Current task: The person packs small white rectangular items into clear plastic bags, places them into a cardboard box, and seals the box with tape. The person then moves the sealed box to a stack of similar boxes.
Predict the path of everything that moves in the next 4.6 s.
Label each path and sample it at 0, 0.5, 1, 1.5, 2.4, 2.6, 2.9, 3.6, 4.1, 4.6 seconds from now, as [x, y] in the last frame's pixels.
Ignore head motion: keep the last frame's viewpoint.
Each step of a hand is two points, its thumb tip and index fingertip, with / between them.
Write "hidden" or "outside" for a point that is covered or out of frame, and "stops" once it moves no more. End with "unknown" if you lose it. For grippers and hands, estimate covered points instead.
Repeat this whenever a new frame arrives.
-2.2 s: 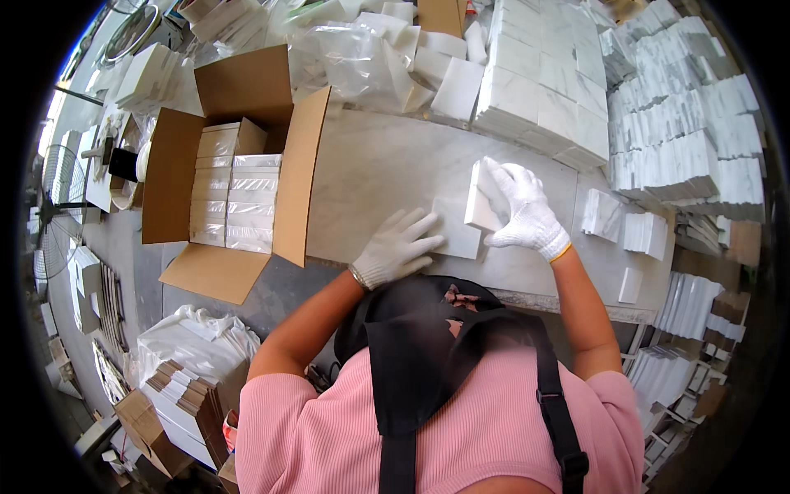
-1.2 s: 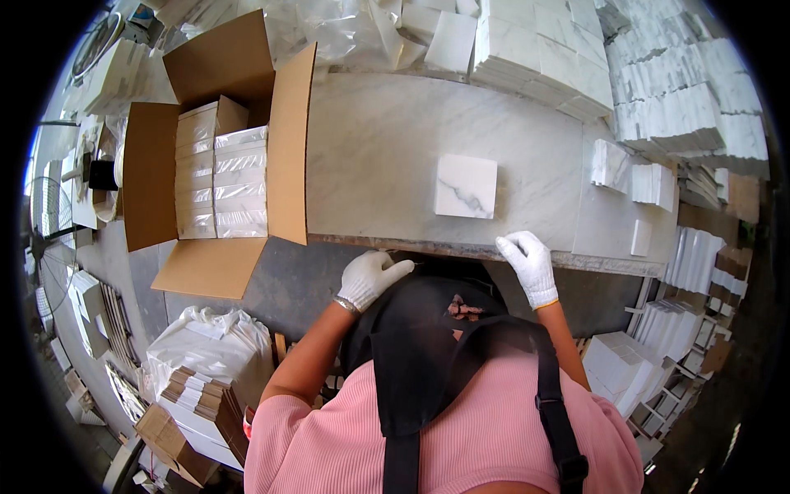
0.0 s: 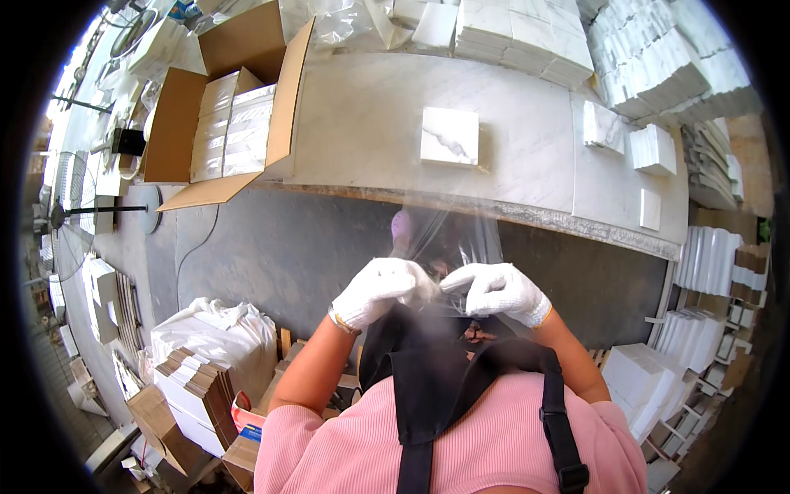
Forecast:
pair of white marble tiles: hidden hidden hidden hidden hidden outside outside [456, 134] stops
clear plastic bag: [451, 241] [469, 68] [455, 109] [457, 123] [461, 120] [463, 114] [462, 109] [461, 95] [473, 100] [488, 93]
left hand: [409, 278]/[406, 295] [426, 57]/[443, 69] [423, 82]/[438, 91] [428, 96]/[438, 108] [432, 111]/[442, 123] [435, 104]/[445, 116] [436, 98]/[443, 109] [444, 80]/[455, 90] [446, 79]/[452, 92] [448, 57]/[461, 67]
right hand: [475, 307]/[469, 305] [502, 65]/[502, 54] [432, 163]/[435, 127] [533, 12]/[535, 6] outside outside outside [455, 142]/[449, 106] [463, 173]/[437, 112] [515, 119]/[508, 121]

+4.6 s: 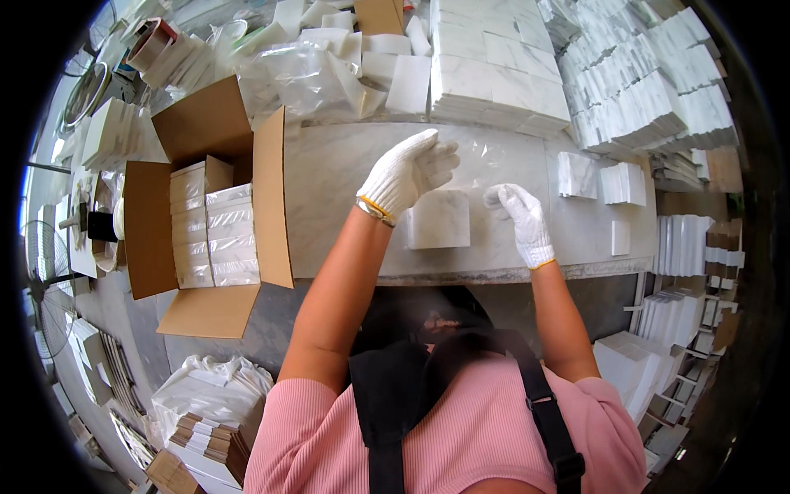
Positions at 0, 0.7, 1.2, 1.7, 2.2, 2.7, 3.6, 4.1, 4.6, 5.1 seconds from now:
white marble tile: hidden hidden hidden hidden hidden hidden [712, 107] [434, 214] stops
clear plastic bag: [469, 167] [435, 259] [399, 232] [396, 241] [393, 233] [389, 233] [415, 252] [410, 242] [413, 241] [438, 262]
left hand: [428, 134]/[440, 139] [422, 276]/[419, 274] [406, 271]/[405, 273] [405, 274]/[404, 275] [406, 272]/[405, 273] [402, 274]/[402, 275] [410, 277]/[407, 276] [419, 273]/[415, 273] [420, 275]/[416, 274] [421, 296]/[418, 301]
right hand: [497, 194]/[487, 189] [455, 281]/[456, 292] [567, 204]/[576, 197] [551, 182]/[586, 164] [620, 177]/[644, 177] [666, 101]/[678, 95] [699, 113]/[713, 97] [450, 249]/[436, 191] [457, 243]/[482, 181] [466, 277]/[458, 277]

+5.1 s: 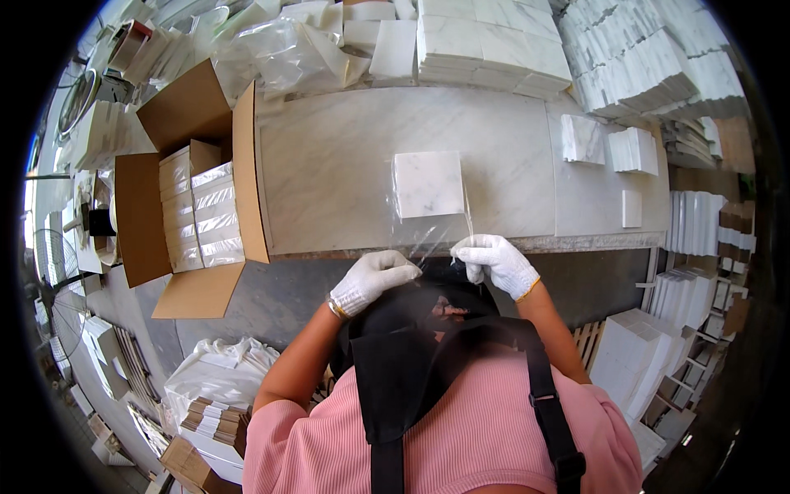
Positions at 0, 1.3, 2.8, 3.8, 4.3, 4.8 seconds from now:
stack of white marble tiles: [428, 185] [449, 225] [424, 190] [416, 190] [363, 173] [193, 127]
clear plastic bag: [432, 232] [449, 225] [425, 190] [418, 189] [370, 169] [200, 123]
left hand: [413, 268]/[412, 274] [443, 214]/[432, 189] [413, 212]/[388, 149] [398, 213]/[401, 172] [340, 228]/[326, 139] [191, 158]/[188, 105]
right hand: [463, 248]/[456, 248] [461, 226]/[468, 198] [439, 222]/[445, 156] [432, 214]/[418, 166] [391, 214]/[348, 116] [213, 143]/[201, 84]

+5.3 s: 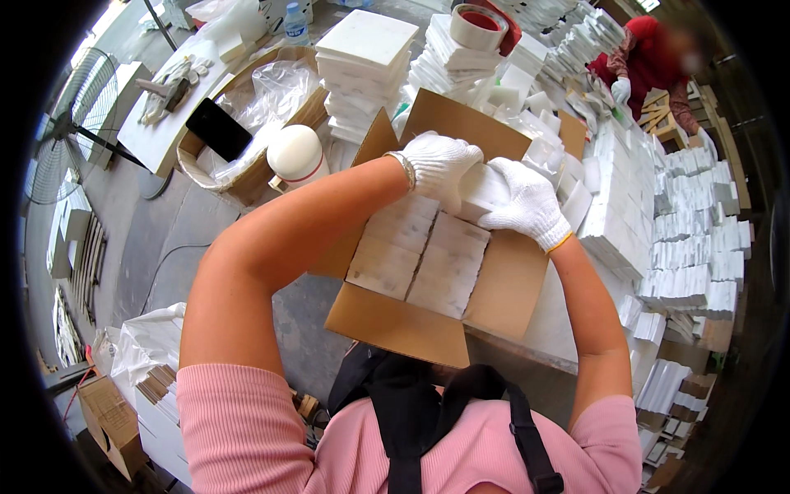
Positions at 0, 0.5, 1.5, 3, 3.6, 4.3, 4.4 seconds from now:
stack of white marble tiles: [481, 190] [464, 203] [475, 203] stops
clear plastic bag: [481, 190] [464, 203] [471, 201] stops
white foam strip: hidden hidden hidden [469, 153] [446, 165] [454, 175] [454, 175]
left hand: [460, 207]/[469, 166] [437, 205]/[449, 185] [444, 208]/[450, 178] [462, 202]/[462, 182] [452, 196]/[448, 171] [370, 284]/[367, 249] [346, 301]/[342, 268]
right hand: [484, 219]/[493, 165] [465, 237]/[476, 188] [530, 196]/[532, 177] [489, 159]/[486, 140] [455, 166]/[448, 160] [491, 156]/[487, 139] [491, 162]/[485, 148]

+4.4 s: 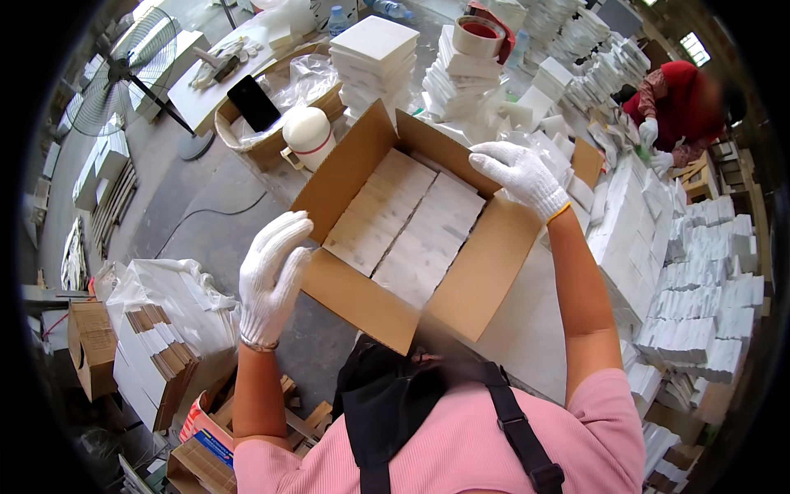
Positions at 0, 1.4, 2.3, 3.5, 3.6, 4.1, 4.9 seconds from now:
cardboard box: [410, 231] [390, 223] [397, 238] [406, 242] [405, 245] [413, 245] [426, 246]
left hand: [307, 254]/[311, 224] [291, 176]/[300, 155] [402, 208]/[411, 171] [398, 236]/[420, 204] [399, 238]/[422, 208] [417, 242]/[444, 213] [428, 241]/[451, 215]
right hand: [477, 161]/[479, 150] [428, 226]/[435, 196] [425, 236]/[423, 218] [419, 238]/[454, 209] [417, 242]/[449, 214] [458, 217]/[485, 195] [507, 41]/[512, 27]

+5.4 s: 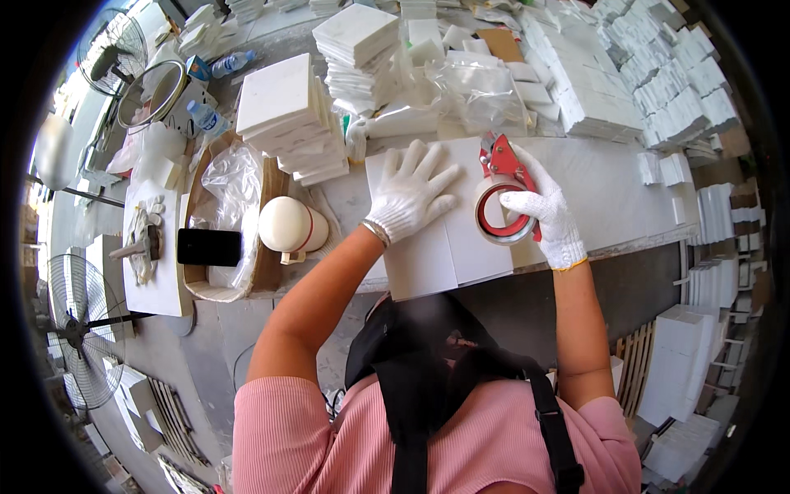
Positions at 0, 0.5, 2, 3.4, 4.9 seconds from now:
red tape dispenser: [504, 194] [471, 221] [464, 232] [443, 199] [459, 355]
left hand: [450, 201]/[455, 167] [458, 186]/[469, 158] [456, 187]/[444, 188] [433, 151]/[446, 124] [511, 229]/[500, 218]
right hand: [507, 195]/[507, 149] [460, 239]/[500, 190] [459, 261]/[467, 209] [448, 232]/[448, 182] [456, 385]/[473, 346]

